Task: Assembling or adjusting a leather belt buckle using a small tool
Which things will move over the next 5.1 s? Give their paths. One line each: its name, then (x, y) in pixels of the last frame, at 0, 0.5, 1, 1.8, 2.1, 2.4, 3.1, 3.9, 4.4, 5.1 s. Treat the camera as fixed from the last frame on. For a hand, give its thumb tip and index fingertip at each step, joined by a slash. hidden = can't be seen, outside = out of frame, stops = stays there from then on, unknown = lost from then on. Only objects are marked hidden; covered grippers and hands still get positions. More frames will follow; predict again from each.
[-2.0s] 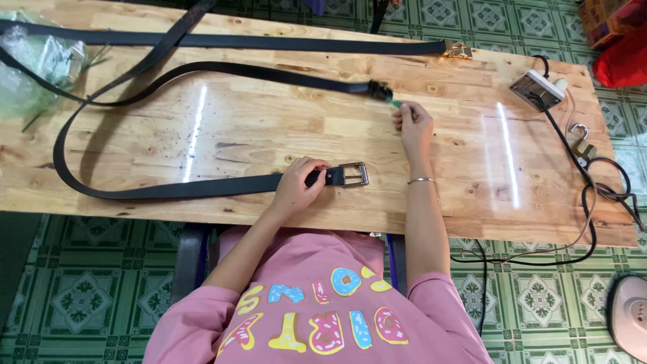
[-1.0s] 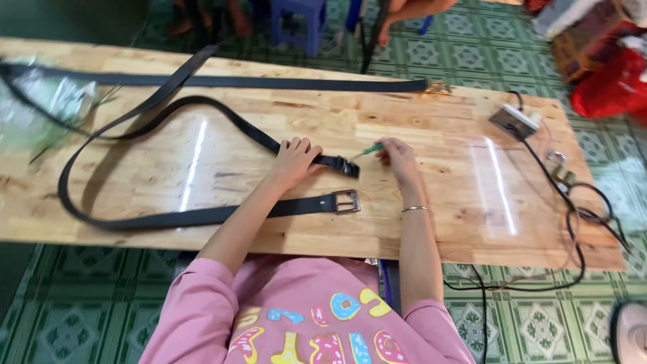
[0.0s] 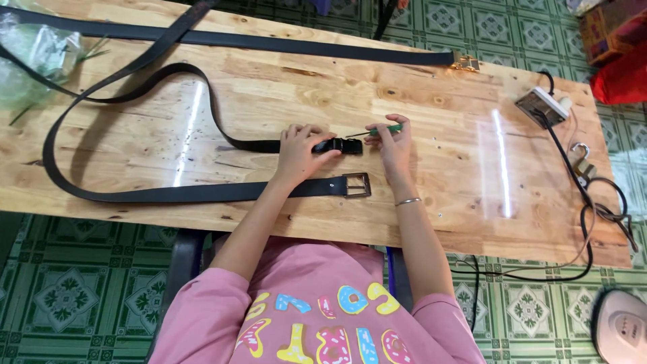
green-handled screwdriver: (375, 131) (374, 135) (371, 144) (376, 143) (368, 138) (350, 129) (335, 121) (361, 125) stops
right hand: (380, 125)/(390, 117) (371, 127)/(376, 126) (363, 148)/(362, 142) (360, 144)/(364, 141) (352, 141)/(356, 136) (337, 137)/(342, 135) (324, 132)/(333, 127) (370, 118)/(358, 119) stops

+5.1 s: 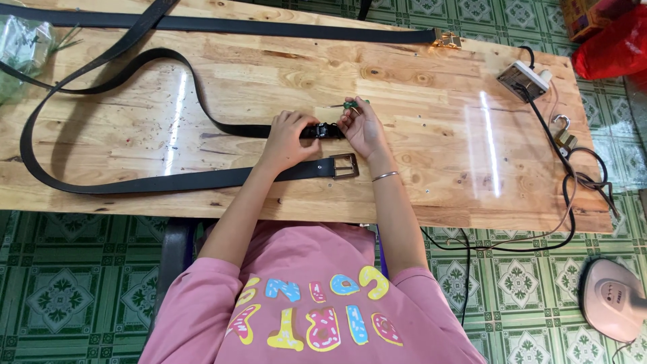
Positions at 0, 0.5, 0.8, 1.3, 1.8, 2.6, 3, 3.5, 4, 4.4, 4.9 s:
green-handled screwdriver: (350, 104) (394, 105) (392, 95) (364, 106) stops
black clamp buckle: (330, 130) (334, 129) (337, 130) (338, 130) (328, 124) (340, 120) (334, 119) (335, 121) stops
left hand: (319, 141)/(317, 123) (319, 137)/(315, 125) (323, 138)/(317, 123) (321, 142)/(318, 125) (312, 126)/(308, 118) (307, 122)/(302, 113) (314, 123)/(313, 113) (314, 123)/(312, 112) (313, 127)/(311, 115) (314, 127)/(313, 118) (308, 122)/(307, 112)
right hand: (358, 99)/(347, 100) (404, 93)/(391, 102) (384, 92)/(388, 87) (360, 115)/(361, 105) (316, 135)/(317, 111) (324, 120)/(323, 110) (324, 117)/(322, 106) (328, 120)/(326, 107) (348, 101)/(369, 74) (326, 133)/(326, 104) (343, 125)/(335, 122)

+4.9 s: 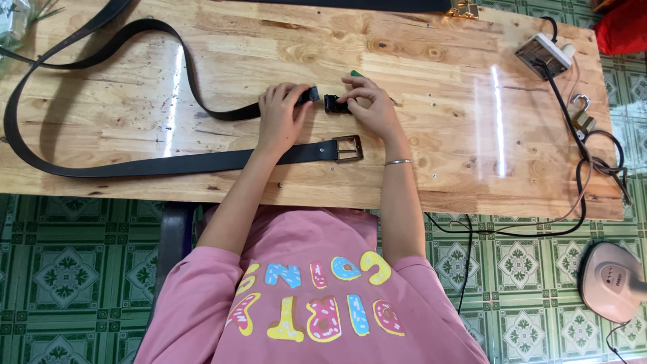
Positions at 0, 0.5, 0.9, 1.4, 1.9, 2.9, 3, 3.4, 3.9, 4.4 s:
left hand: (310, 100)/(308, 89) (314, 106)/(312, 96) (311, 104)/(309, 96) (315, 109)/(313, 98) (316, 107)/(313, 96) (319, 110)/(317, 99) (319, 110)/(317, 100) (320, 109)/(318, 99) (319, 117)/(318, 93) (314, 107)/(313, 95)
right hand: (347, 104)/(339, 101) (343, 102)/(335, 101) (335, 111)/(329, 98) (328, 114)/(330, 93) (326, 114)/(330, 94) (328, 117)/(327, 94) (329, 116)/(327, 95) (328, 116)/(327, 96) (326, 115)/(326, 96) (328, 112)/(334, 73)

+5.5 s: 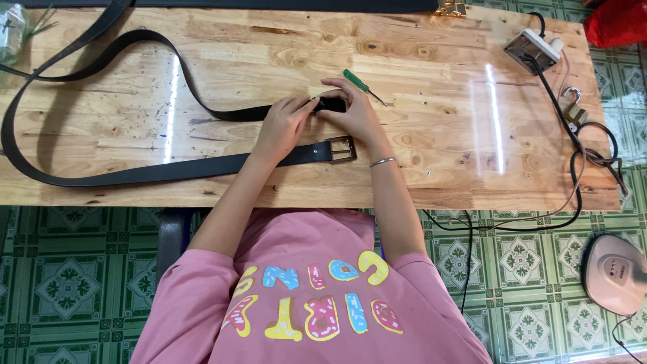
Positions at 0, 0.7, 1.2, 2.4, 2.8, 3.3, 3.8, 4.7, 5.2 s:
green-handled screwdriver: (365, 88) (365, 88) (365, 88) (365, 88) (365, 88) (365, 88) (362, 92) (350, 95) (378, 74)
black leather belt strap for clamp buckle: (147, 34) (144, 32) (144, 33) (144, 33) (144, 32) (144, 34) (145, 33) (141, 30) (159, 39)
black clamp buckle: (330, 104) (331, 104) (333, 104) (335, 104) (339, 105) (343, 108) (345, 108) (338, 104) (369, 46)
left hand: (307, 114)/(319, 100) (315, 109)/(318, 106) (322, 108)/(320, 108) (330, 110)/(327, 109) (334, 111)/(331, 109) (337, 112)/(335, 110) (337, 111)/(336, 108) outside (299, 307)/(327, 285)
right hand: (317, 116)/(319, 81) (325, 114)/(316, 83) (323, 113)/(318, 82) (326, 113)/(319, 85) (325, 115)/(318, 82) (391, 81)/(391, 64) (350, 90)/(360, 80) (331, 115)/(338, 97) (367, 81)/(377, 60)

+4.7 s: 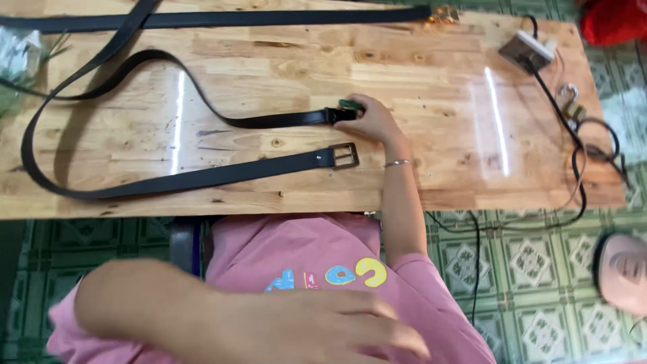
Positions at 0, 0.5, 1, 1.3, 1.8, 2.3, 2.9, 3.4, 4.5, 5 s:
green-handled screwdriver: (353, 105) (378, 84) (376, 92) (392, 88) (343, 101) (350, 94) (355, 93) (355, 94) (333, 107) (328, 112)
black leather belt strap for clamp buckle: (154, 54) (172, 61) stops
black clamp buckle: (342, 114) (368, 59) stops
black leather belt with silver pin buckle: (83, 194) (83, 194) (88, 200) (103, 203) (96, 202) stops
left hand: outside (312, 309)/(339, 287) (336, 166)/(329, 143) (332, 133)/(321, 111) (322, 129)/(301, 113) (319, 126)/(307, 108) (315, 130)/(323, 116) (320, 136)/(322, 117) (309, 129)/(305, 119) (307, 132)/(308, 121)
right hand: (335, 125)/(341, 108) (369, 91)/(377, 71) (379, 81)/(367, 98) (395, 79)/(382, 90) (339, 97)/(334, 100) (355, 88)/(349, 90) (364, 87)/(357, 88) (367, 88)/(358, 87) (331, 101)/(328, 106) (321, 105)/(325, 106)

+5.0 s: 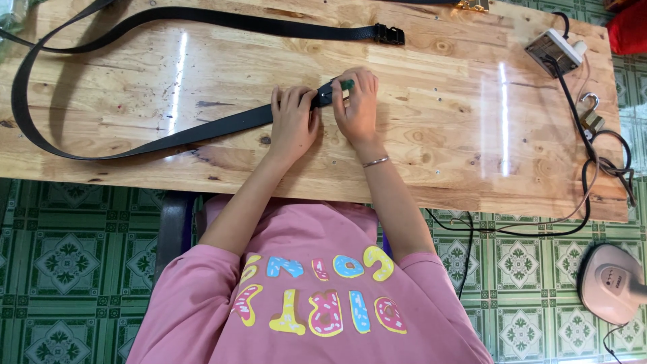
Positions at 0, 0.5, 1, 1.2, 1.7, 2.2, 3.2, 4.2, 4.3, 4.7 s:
right hand: (333, 80)/(338, 82) (335, 78)/(349, 58) (350, 74)/(371, 53) (338, 77)/(345, 66) (343, 75)/(354, 60) (345, 78)/(357, 55) (338, 76)/(343, 69) (360, 77)/(357, 61) (354, 79)/(348, 66) (343, 88)/(353, 51)

